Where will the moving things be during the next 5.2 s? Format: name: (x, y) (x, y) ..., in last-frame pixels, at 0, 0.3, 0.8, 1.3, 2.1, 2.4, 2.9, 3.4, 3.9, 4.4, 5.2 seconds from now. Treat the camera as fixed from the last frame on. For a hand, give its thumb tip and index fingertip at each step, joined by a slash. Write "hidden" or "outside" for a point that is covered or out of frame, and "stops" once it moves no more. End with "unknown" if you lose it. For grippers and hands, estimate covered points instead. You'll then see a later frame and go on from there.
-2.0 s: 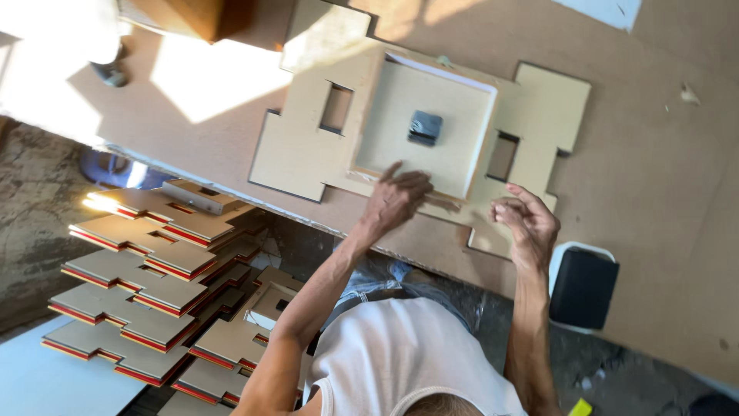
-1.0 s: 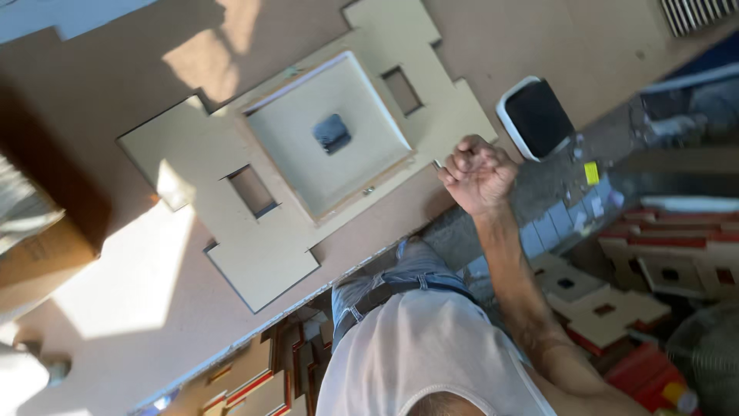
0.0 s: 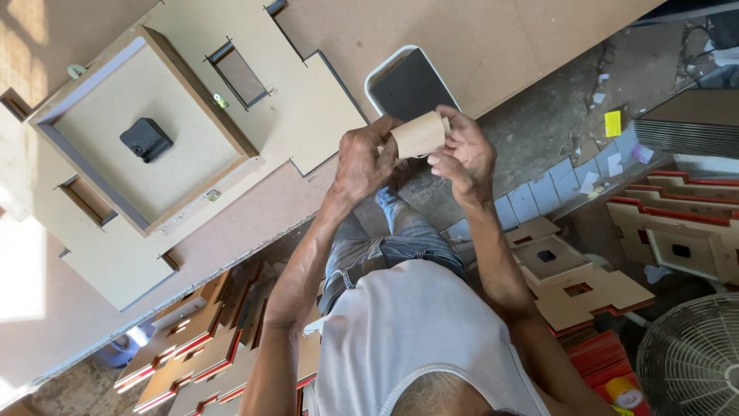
brown paper tape strip: (419, 135) (418, 133) (410, 116) (398, 72) (400, 79) (399, 73) (400, 78) (402, 74) (406, 76) (405, 79) (411, 75)
left hand: (392, 137)/(401, 126) (394, 140)/(402, 125) (397, 129)/(398, 109) (371, 65)/(389, 35) (420, 127)/(423, 103) (421, 114)/(421, 108) (429, 149)/(424, 94) (430, 146)/(435, 99) (429, 156)/(427, 79) (432, 165)/(436, 91) (442, 161)/(440, 82)
right hand: (432, 161)/(439, 112) (422, 148)/(445, 102) (419, 127)/(423, 105) (416, 80)/(420, 68) (440, 123)/(449, 107) (438, 118)/(445, 107) (430, 109)/(443, 88) (451, 119)/(465, 107) (433, 124)/(453, 102) (430, 127)/(449, 107) (444, 110)/(452, 108)

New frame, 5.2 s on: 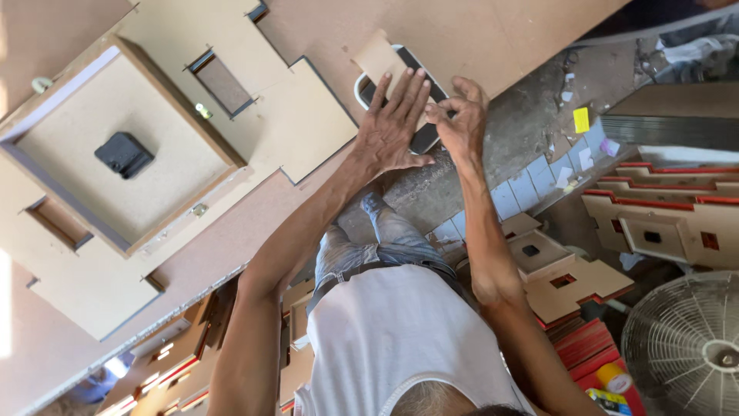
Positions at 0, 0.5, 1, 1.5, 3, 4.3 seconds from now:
brown paper tape strip: (395, 79) (427, 104) (451, 143) (461, 143) (236, 191) (233, 190)
left hand: (431, 162)/(424, 85) (439, 148)/(430, 84) (440, 158)/(427, 89) (456, 125)/(432, 73) (178, 224)/(170, 230) (172, 228)/(167, 232)
right hand: (429, 112)/(437, 110) (466, 152)/(469, 147) (493, 194)/(496, 192) (507, 189)/(508, 185) (293, 145)/(300, 139) (287, 136)/(296, 133)

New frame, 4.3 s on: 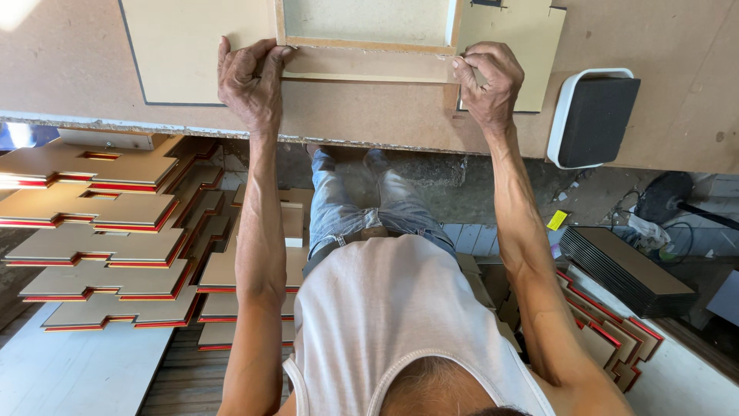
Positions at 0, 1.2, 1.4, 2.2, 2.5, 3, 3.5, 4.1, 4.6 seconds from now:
left hand: (283, 47)/(275, 46) (287, 46)/(277, 36) (289, 47)/(279, 37) (334, 62)/(315, 19) (310, 56)/(300, 41) (294, 46)/(291, 35) (352, 97)/(356, 62) (383, 106)/(372, 65) (390, 81)/(393, 59)
right hand: (454, 59)/(463, 64) (440, 57)/(435, 50) (424, 58)/(425, 44) (398, 61)/(411, 43) (412, 55)/(422, 46) (430, 46)/(427, 43) (357, 117)/(353, 77) (447, 114)/(461, 74) (443, 104)/(454, 78)

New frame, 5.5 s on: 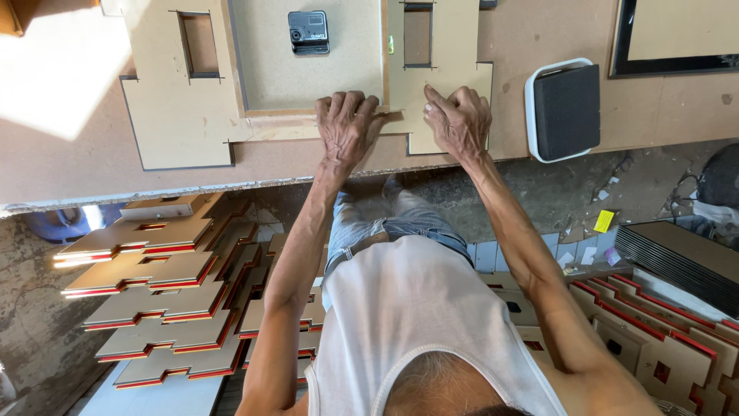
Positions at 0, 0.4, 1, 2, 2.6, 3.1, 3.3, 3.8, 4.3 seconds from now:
wooden clock panel with square back frame: (308, 32) (309, 31) (309, 31) (309, 31) (309, 31) (309, 31) (309, 31) (314, 25) (287, 7)
left hand: (386, 118)/(373, 100) (389, 98)/(366, 64) (383, 109)/(380, 100) (396, 93)/(392, 61) (265, 115)/(259, 99) (274, 112)/(258, 92) (278, 111)/(265, 91) (283, 113)/(278, 91) (245, 23)/outside
right hand: (427, 108)/(428, 90) (427, 115)/(437, 98) (428, 116)/(434, 100) (403, 95)/(410, 99) (472, 108)/(474, 99) (419, 110)/(424, 99) (382, 113)/(402, 113) (467, 61)/(492, 34) (401, 145)/(409, 120)

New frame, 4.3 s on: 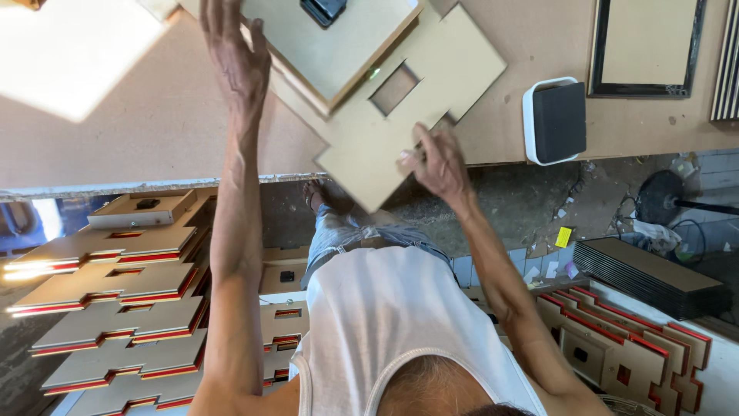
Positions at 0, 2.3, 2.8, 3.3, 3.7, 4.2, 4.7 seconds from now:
wooden clock panel with square back frame: (323, 8) outside stops
brown paper tape strip: hidden hidden (535, 156) (553, 151) (522, 157) (525, 104) (532, 107)
left hand: (265, 25)/outside outside (532, 140)/(537, 140) (545, 141)/(552, 128) (522, 162)/(548, 129) (523, 79)/(542, 47) (525, 186)/(547, 140)
right hand: (408, 150)/(416, 126) (425, 163)/(445, 135) (529, 175)/(546, 145) (564, 162)/(570, 143) (524, 178)/(523, 159) (528, 111)/(536, 104) (540, 165)/(553, 159)

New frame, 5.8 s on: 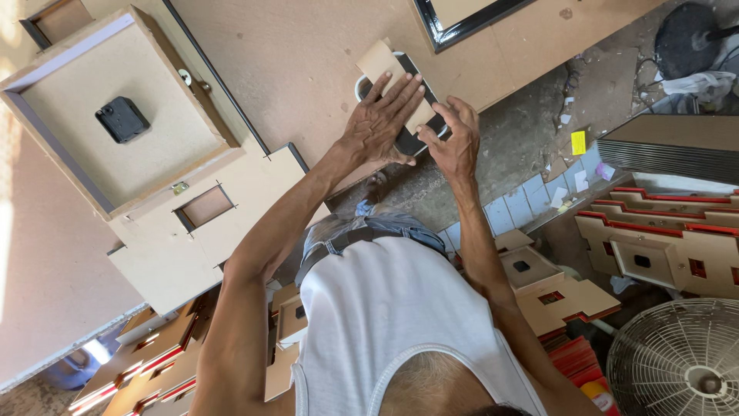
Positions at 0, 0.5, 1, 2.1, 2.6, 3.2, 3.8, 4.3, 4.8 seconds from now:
brown paper tape strip: (396, 87) (396, 86) (397, 87) (407, 93) (432, 131) (455, 132) (343, 174) (220, 169) (227, 175)
left hand: (414, 176)/(422, 88) (413, 178)/(416, 83) (413, 178)/(416, 85) (423, 167)/(427, 87) (424, 167)/(424, 88) (427, 175)/(427, 80) (363, 201)/(370, 177) (174, 199)/(169, 200) (165, 207)/(166, 209)
right hand: (417, 131)/(434, 106) (426, 128)/(436, 108) (462, 142)/(452, 126) (433, 131)/(439, 128) (466, 183)/(470, 184) (502, 170)/(505, 171) (386, 202)/(391, 196) (284, 141)/(287, 135) (290, 141)/(292, 134)

